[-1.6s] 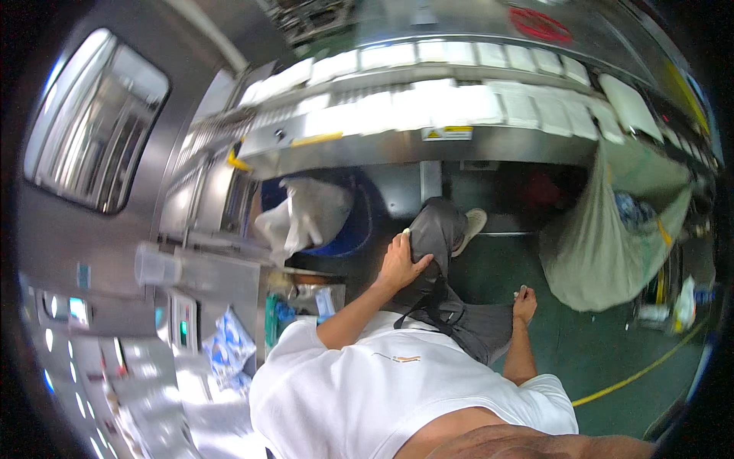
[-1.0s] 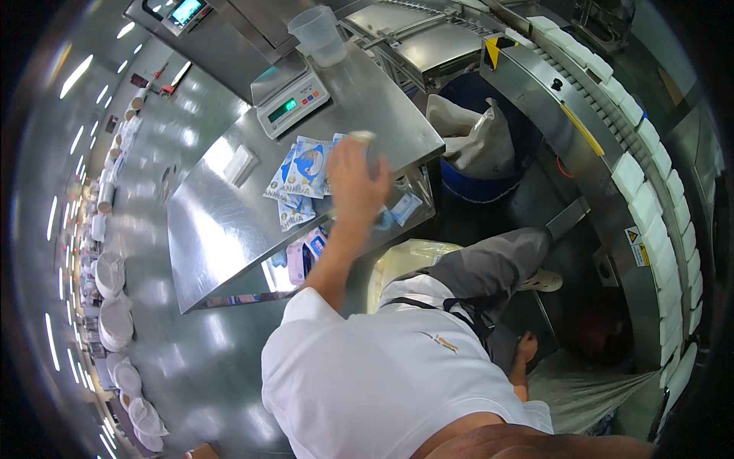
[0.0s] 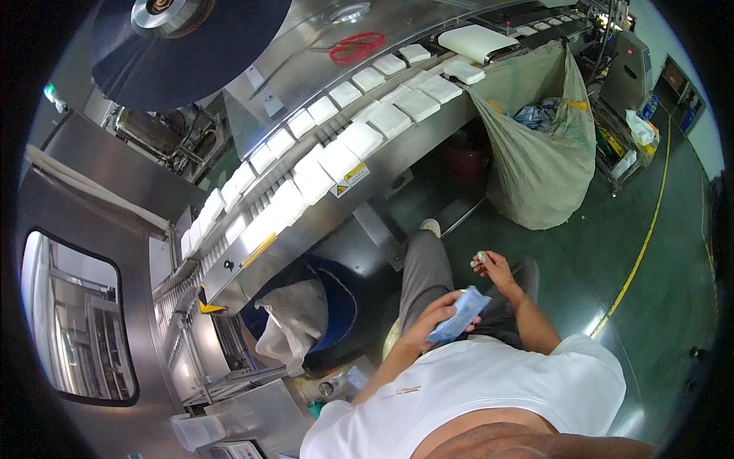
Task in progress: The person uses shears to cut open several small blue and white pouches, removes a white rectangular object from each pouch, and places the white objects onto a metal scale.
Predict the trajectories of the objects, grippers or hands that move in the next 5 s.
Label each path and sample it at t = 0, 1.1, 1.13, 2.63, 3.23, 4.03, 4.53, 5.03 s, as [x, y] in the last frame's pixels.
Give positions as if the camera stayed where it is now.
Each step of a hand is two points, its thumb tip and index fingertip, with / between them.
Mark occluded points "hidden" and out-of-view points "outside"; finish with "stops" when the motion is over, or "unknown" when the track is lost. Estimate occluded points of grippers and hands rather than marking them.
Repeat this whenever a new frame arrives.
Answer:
blue and white pouch: [460, 314] [600, 254] [612, 258] [710, 190] [699, 131] [689, 100] [665, 70] [650, 54]
left hand: [451, 307]/[468, 296] [621, 244]/[615, 245] [632, 247]/[625, 247] unknown
right hand: [484, 255]/[476, 262] [617, 215]/[622, 228] [629, 216]/[634, 230] unknown

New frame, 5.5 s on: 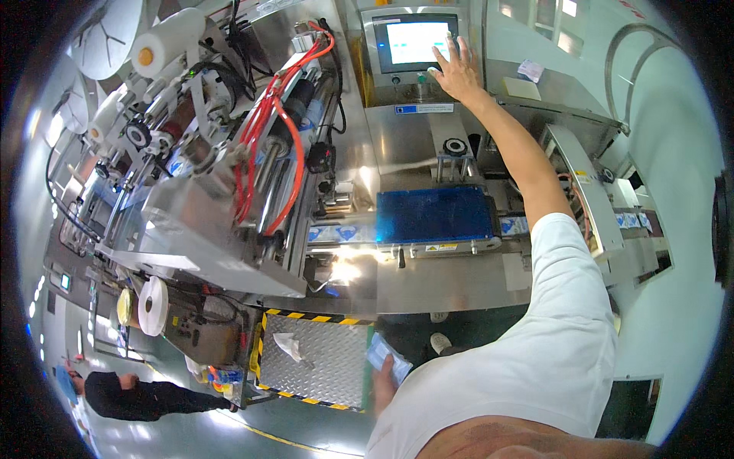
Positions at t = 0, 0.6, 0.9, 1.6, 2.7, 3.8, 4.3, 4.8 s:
blue and white pouch: [389, 358] [395, 352] [389, 363] outside outside [124, 377] [105, 336] [100, 302]
left hand: [389, 358]/[389, 352] [396, 350]/[400, 347] [387, 365]/[391, 358] outside outside [131, 397]/[134, 398] [108, 350]/[111, 351] [100, 303]/[102, 301]
right hand: [435, 69]/[434, 46] [430, 65]/[433, 46] [398, 142]/[407, 143] outside outside [122, 373]/[126, 376] [105, 333]/[107, 337] [101, 304]/[102, 308]

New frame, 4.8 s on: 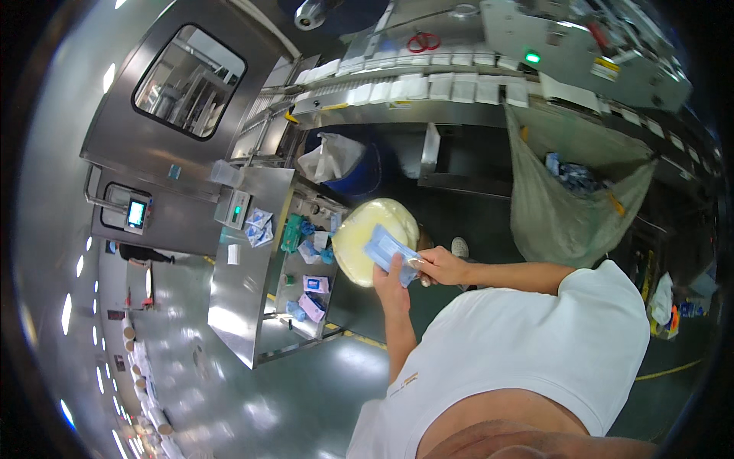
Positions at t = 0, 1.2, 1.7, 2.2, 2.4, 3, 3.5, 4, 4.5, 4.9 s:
blue and white pouch: [392, 254] [411, 142] [402, 170] [353, 145] [339, 130] [333, 121] [346, 134] [375, 166] [369, 163] [359, 159]
red-handled shears: [420, 42] [428, 43] [436, 47] [393, 119] [373, 152] [356, 163] [376, 144] [369, 158] [382, 159] [381, 145]
left hand: [395, 257]/[392, 248] [415, 139]/[419, 136] [404, 170]/[410, 164] [349, 140]/[354, 136] [333, 126]/[337, 122] [330, 117]/[331, 117] [342, 129]/[346, 127] [374, 161]/[379, 165] [359, 150]/[371, 153] [363, 145]/[366, 148]
right hand: [413, 261]/[416, 274] [431, 59]/[432, 56] [436, 50]/[443, 47] [382, 132]/[389, 125] [363, 163]/[368, 156] [350, 167]/[357, 167] [370, 150]/[377, 143] [366, 170]/[367, 159] [374, 162]/[380, 154] [368, 149]/[374, 145]

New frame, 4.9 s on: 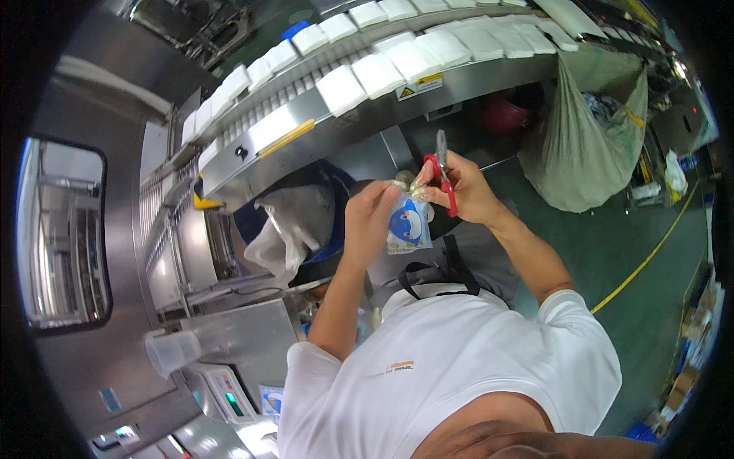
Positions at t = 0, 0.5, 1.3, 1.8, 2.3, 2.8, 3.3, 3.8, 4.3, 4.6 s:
blue and white pouch: [407, 221] [394, 207] [394, 196] [403, 206] [401, 209] [367, 249] [377, 266] [437, 235] [445, 224] [569, 129]
red-handled shears: [443, 174] [457, 188] [453, 171] [438, 180] [425, 186] [490, 145] [469, 157] [455, 198] [468, 209] [589, 144]
white rectangular stack of wipes: hidden [402, 181] [404, 184] [415, 201] [413, 201] [434, 164] [431, 201] [410, 149] [422, 144] [377, 150]
left hand: [395, 191]/[395, 192] [381, 159]/[388, 166] [380, 158]/[382, 161] [383, 174]/[384, 176] [383, 180]/[385, 182] [381, 197]/[381, 183] [420, 216]/[421, 201] [407, 163]/[409, 159] [420, 156]/[421, 153] [380, 163]/[379, 159]
right hand: [421, 195]/[428, 181] [422, 197]/[439, 184] [423, 191]/[434, 162] [422, 191]/[432, 175] [426, 199]/[423, 179] [469, 157]/[471, 146] [450, 185]/[453, 169] [435, 230]/[437, 213] [452, 241]/[455, 218] [577, 141]/[580, 140]

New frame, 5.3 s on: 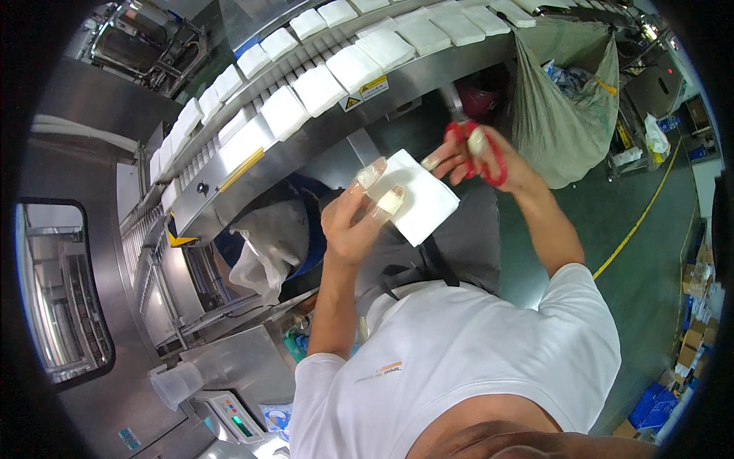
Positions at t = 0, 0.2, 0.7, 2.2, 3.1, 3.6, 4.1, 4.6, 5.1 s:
blue and white pouch: [276, 418] [276, 418] [276, 418] hidden hidden hidden [277, 427] [275, 326] [343, 242]
red-handled shears: [468, 135] [427, 148] [425, 161] [397, 211] [436, 212] [429, 201] [427, 191] [393, 218] [382, 200]
white rectangular stack of wipes: [414, 197] [416, 208] [387, 198] [298, 183] [211, 99] [211, 97] stops
left hand: [392, 199]/[382, 175] [385, 209]/[376, 186] [387, 232]/[367, 201] [283, 184]/[266, 168] [211, 83]/[204, 96] [196, 181]/[177, 170] [288, 409]/[278, 428] [303, 333]/[260, 327] [349, 261]/[298, 236]
right hand: [473, 136]/[450, 145] [418, 181]/[416, 165] [394, 199]/[406, 164] [390, 223]/[398, 215] [432, 217]/[435, 215] [421, 204]/[422, 204] [416, 194]/[418, 195] [386, 228]/[388, 222] [366, 224]/[367, 217]

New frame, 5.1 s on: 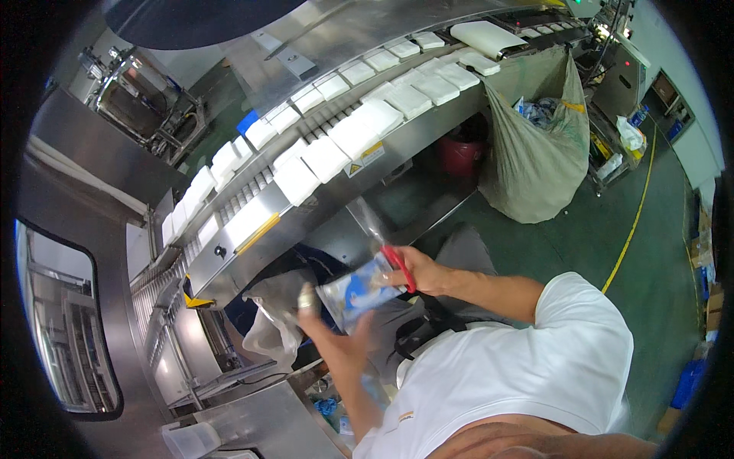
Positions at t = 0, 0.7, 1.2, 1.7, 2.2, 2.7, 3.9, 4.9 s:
blue and white pouch: [360, 291] [306, 277] [313, 278] [369, 279] [385, 296] [382, 296] [350, 291] [375, 290]
red-handled shears: [390, 254] [420, 288] [418, 290] [392, 274] [394, 267] [395, 250] [422, 252] [400, 250]
white rectangular stack of wipes: hidden hidden hidden hidden hidden hidden [366, 282] [391, 274]
left hand: [366, 311]/[317, 291] [303, 284]/[305, 279] [312, 285]/[312, 281] [363, 286]/[368, 284] [378, 295]/[373, 285] [374, 275]/[373, 273] [325, 271]/[330, 272] [356, 268]/[357, 262]
right hand: [378, 276]/[378, 271] [419, 302]/[415, 296] [415, 304]/[424, 300] [402, 295]/[391, 285] [397, 279]/[390, 267] [393, 277]/[394, 259] [414, 283]/[413, 257] [402, 271]/[401, 250]

